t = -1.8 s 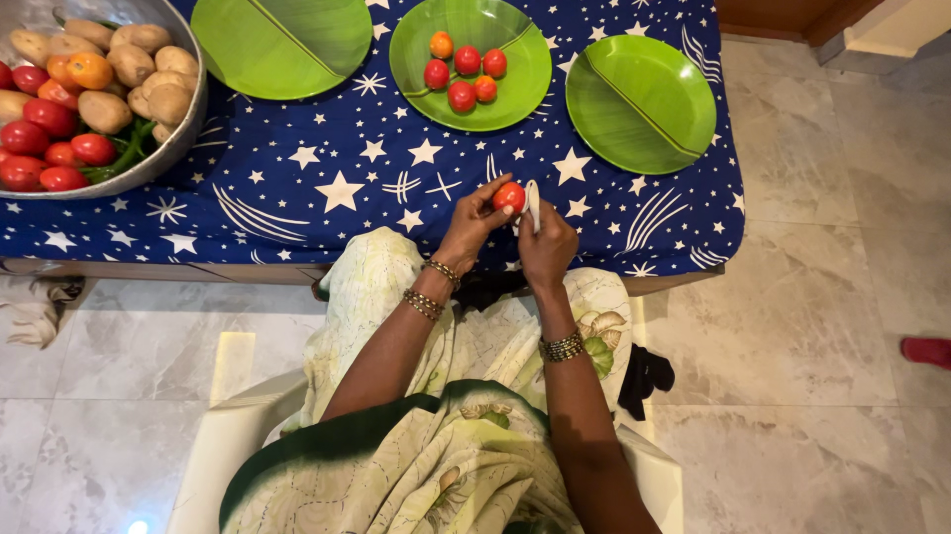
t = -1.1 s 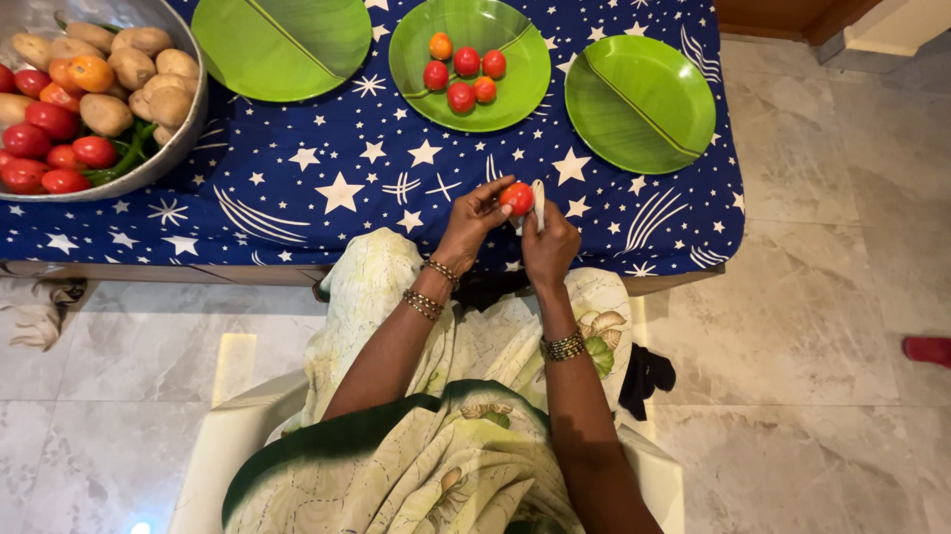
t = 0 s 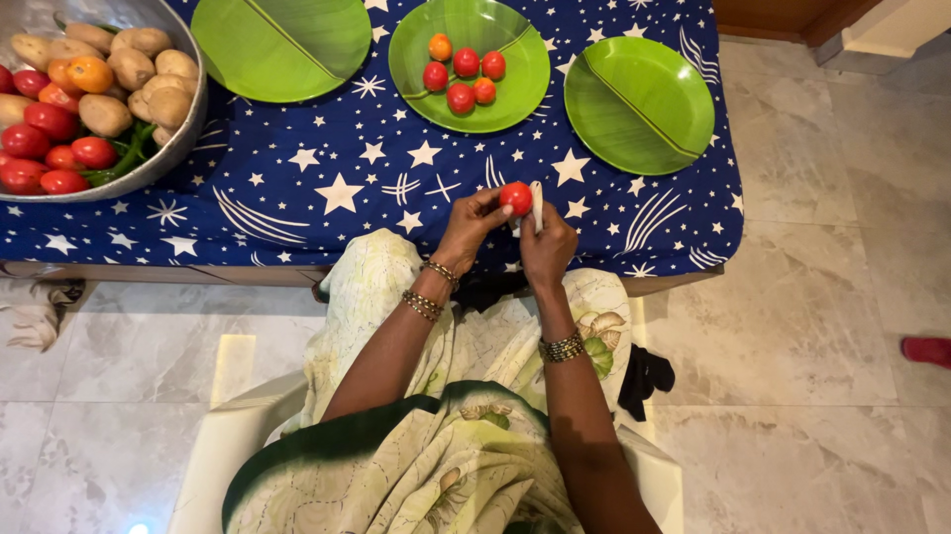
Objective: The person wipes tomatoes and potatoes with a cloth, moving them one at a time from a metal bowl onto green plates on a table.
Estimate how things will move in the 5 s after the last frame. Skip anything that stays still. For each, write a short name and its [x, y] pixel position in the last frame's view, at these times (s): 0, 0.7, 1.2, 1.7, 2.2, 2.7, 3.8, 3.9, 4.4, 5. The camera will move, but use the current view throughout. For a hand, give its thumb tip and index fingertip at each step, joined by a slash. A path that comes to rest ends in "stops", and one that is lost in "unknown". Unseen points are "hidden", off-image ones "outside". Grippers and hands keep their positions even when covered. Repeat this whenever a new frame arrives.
red tomato: [516, 199] [517, 196] [516, 200] [509, 200] [515, 209] [509, 202] [499, 196] [485, 187] [441, 200] [456, 111]
small white cloth: [536, 205] [536, 205] [537, 206] [531, 207] [534, 204] [533, 203] [521, 212] [498, 227] [490, 220] [473, 111]
left hand: [512, 209]/[513, 191] [513, 207]/[512, 191] [514, 207]/[504, 200] [512, 209]/[506, 183] [521, 222]/[518, 193] [515, 215]/[513, 186] [507, 209]/[497, 178] [491, 197]/[479, 171] [441, 206]/[433, 189] [462, 112]/[465, 101]
right hand: [529, 212]/[531, 198] [528, 212]/[530, 201] [529, 211]/[534, 194] [526, 211]/[530, 196] [529, 209]/[533, 194] [531, 208]/[533, 191] [523, 211]/[523, 203] [501, 230]/[503, 221] [506, 221]/[504, 209] [492, 126]/[463, 100]

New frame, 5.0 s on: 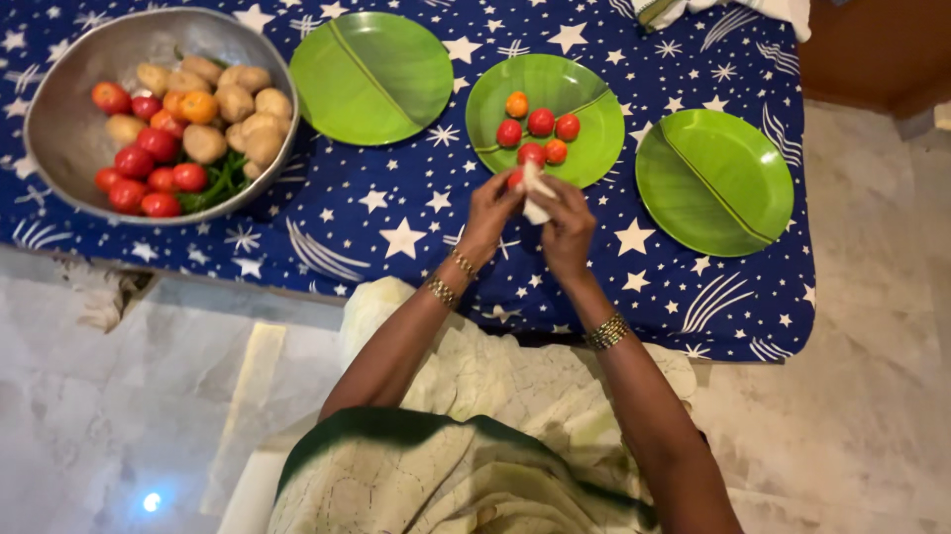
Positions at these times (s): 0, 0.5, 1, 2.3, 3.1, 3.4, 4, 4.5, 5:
red tomato: [516, 179] [526, 188] [537, 185] [526, 178] [507, 156] [514, 164] [535, 187] hidden hidden
small white cloth: [535, 193] [548, 189] [557, 191] [541, 187] [526, 168] [532, 165] [550, 176] [565, 197] [566, 201]
left hand: [521, 183]/[525, 170] [530, 199]/[526, 164] [543, 205]/[534, 162] [527, 201]/[528, 156] [514, 171]/[505, 137] [515, 179]/[513, 150] [542, 205]/[542, 169] [555, 227]/[564, 197] [551, 231]/[563, 200]
right hand: [551, 208]/[528, 183] [546, 196]/[545, 174] [554, 190]/[552, 170] [545, 182]/[533, 171] [529, 166]/[529, 146] [535, 165]/[533, 143] [558, 181]/[555, 163] [565, 214]/[569, 191] [563, 218]/[569, 193]

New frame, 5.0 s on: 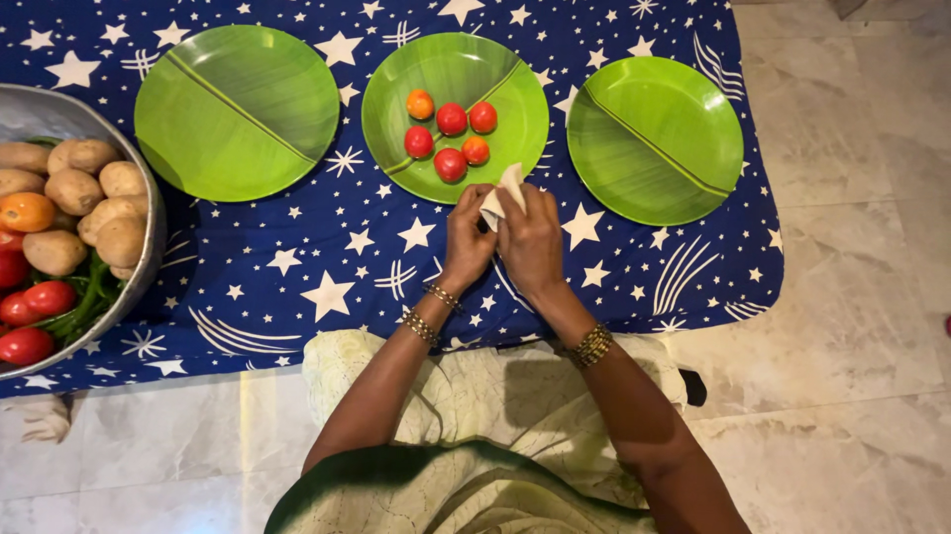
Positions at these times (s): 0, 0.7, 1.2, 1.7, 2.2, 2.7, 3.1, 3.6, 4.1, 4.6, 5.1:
red tomato: hidden [493, 203] [488, 193] [483, 184] [489, 199] [495, 209] [467, 186] [486, 192] [480, 190] [459, 183] [469, 186]
small white cloth: [504, 197] [512, 195] [485, 192] [504, 198] [507, 196] [511, 201] [479, 201] [504, 200] [516, 179] [499, 196] [525, 175]
left hand: [499, 226]/[503, 188] [504, 215]/[501, 179] [481, 206]/[485, 177] [488, 206]/[478, 166] [500, 216]/[494, 181] [509, 226]/[499, 185] [488, 206]/[474, 167] [491, 204]/[486, 170] [474, 189]/[480, 174] [442, 180]/[458, 166] [453, 182]/[470, 168]
right hand: [506, 217]/[505, 188] [517, 203]/[514, 182] [489, 218]/[478, 186] [508, 199]/[498, 195] [510, 193]/[491, 185] [519, 197]/[499, 194] [487, 206]/[483, 182] [507, 189]/[499, 174] [531, 196]/[526, 151] [507, 206]/[490, 182] [527, 189]/[526, 158]

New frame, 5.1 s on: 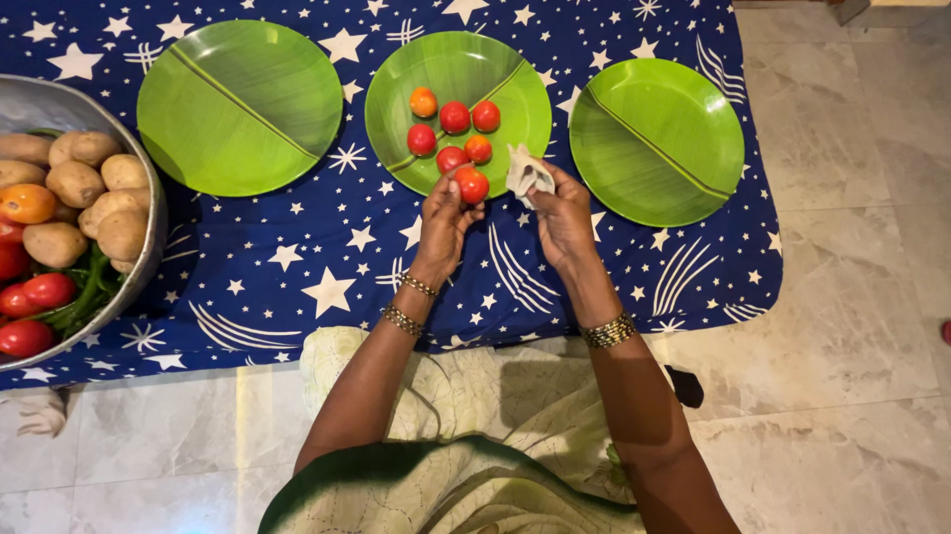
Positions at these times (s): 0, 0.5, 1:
small white cloth: [526, 175] [522, 181] [490, 207]
left hand: [454, 181]/[471, 167] [478, 193]/[486, 173] [438, 176]/[452, 155]
right hand: [528, 189]/[528, 158] [530, 183]/[526, 164] [512, 215]/[489, 193]

